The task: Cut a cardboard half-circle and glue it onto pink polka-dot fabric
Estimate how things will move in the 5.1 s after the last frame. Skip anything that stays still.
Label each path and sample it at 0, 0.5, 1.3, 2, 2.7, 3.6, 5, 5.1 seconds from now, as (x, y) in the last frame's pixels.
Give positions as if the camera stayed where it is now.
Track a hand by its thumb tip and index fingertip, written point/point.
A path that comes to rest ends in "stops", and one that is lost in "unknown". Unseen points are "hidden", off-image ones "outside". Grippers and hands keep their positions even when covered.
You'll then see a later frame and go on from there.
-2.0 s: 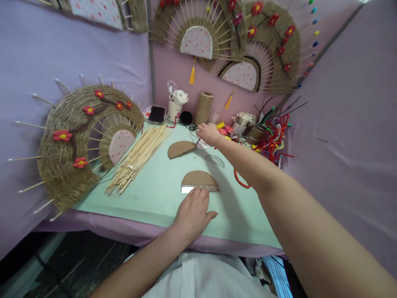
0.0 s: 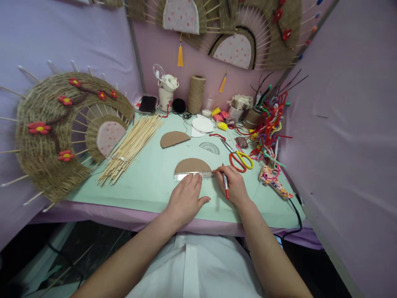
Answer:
red and white pen: (226, 185) (226, 176) (224, 174) stops

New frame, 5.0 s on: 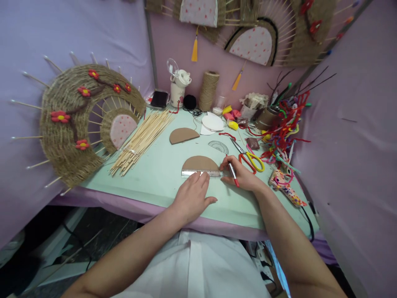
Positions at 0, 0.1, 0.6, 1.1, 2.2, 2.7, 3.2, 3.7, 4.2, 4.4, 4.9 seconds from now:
red and white pen: (233, 173) (233, 173) (234, 174) (233, 175) (230, 177) (221, 184) (222, 184) (222, 184) (222, 184) (222, 184) (230, 156)
right hand: (225, 178)/(224, 167) (225, 178)/(224, 167) (223, 178)/(224, 167) (224, 178)/(224, 167) (215, 167)/(208, 162) (211, 176)/(204, 162) (212, 174)/(205, 164) (211, 173)/(204, 167) (211, 173)/(205, 167) (210, 173)/(205, 167) (214, 153)/(211, 157)

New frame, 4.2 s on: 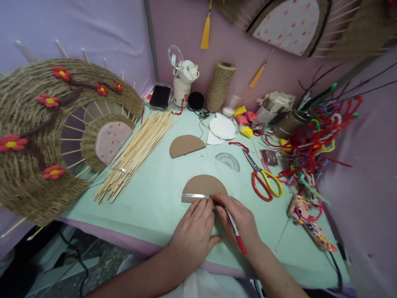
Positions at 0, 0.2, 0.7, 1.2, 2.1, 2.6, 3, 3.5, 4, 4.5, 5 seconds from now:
red and white pen: (234, 227) (234, 227) (247, 191) (229, 181) stops
right hand: (219, 205)/(212, 198) (218, 206)/(212, 198) (225, 185)/(220, 187) (213, 181)/(220, 187) (211, 183)/(218, 189) stops

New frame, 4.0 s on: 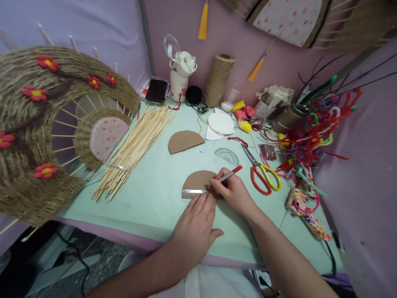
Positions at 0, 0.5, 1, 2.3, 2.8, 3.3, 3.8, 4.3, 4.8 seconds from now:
red and white pen: (226, 176) (226, 176) (226, 177) (248, 181) (247, 225) (250, 221) (257, 229) (253, 189) (236, 162)
clear plastic ruler: (205, 194) (205, 194) (205, 193) (223, 220) (215, 221) (211, 220) (212, 233) (217, 183) (179, 151)
left hand: (225, 227)/(214, 198) (225, 227)/(214, 198) (225, 227)/(215, 198) (219, 228)/(221, 217) (192, 211)/(197, 205) (191, 190)/(192, 173) (191, 183)/(193, 167) (203, 160)/(194, 156) (172, 139)/(165, 131)
right hand: (210, 179)/(218, 184) (211, 179)/(218, 184) (211, 179)/(218, 185) (239, 174)/(233, 172) (234, 220)/(238, 222) (234, 221)/(238, 217) (238, 224)/(246, 224) (237, 180)/(245, 180) (227, 162)/(234, 157)

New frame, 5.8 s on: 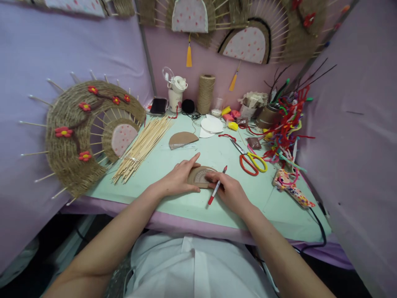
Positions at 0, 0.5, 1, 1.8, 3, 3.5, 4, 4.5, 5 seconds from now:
left hand: (200, 191)/(200, 152) (201, 191)/(202, 155) (202, 191)/(203, 156) (202, 191)/(204, 158) (202, 191)/(203, 159) (202, 192)/(204, 159) (202, 192)/(204, 159) (202, 191)/(204, 160) (203, 192)/(207, 169)

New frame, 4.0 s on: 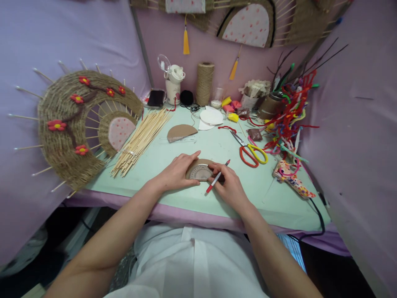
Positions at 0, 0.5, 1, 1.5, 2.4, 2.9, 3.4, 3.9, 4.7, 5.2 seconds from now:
left hand: (200, 183)/(202, 152) (201, 183)/(202, 152) (201, 184)/(206, 161) (201, 184)/(205, 161) (201, 184)/(203, 156) stops

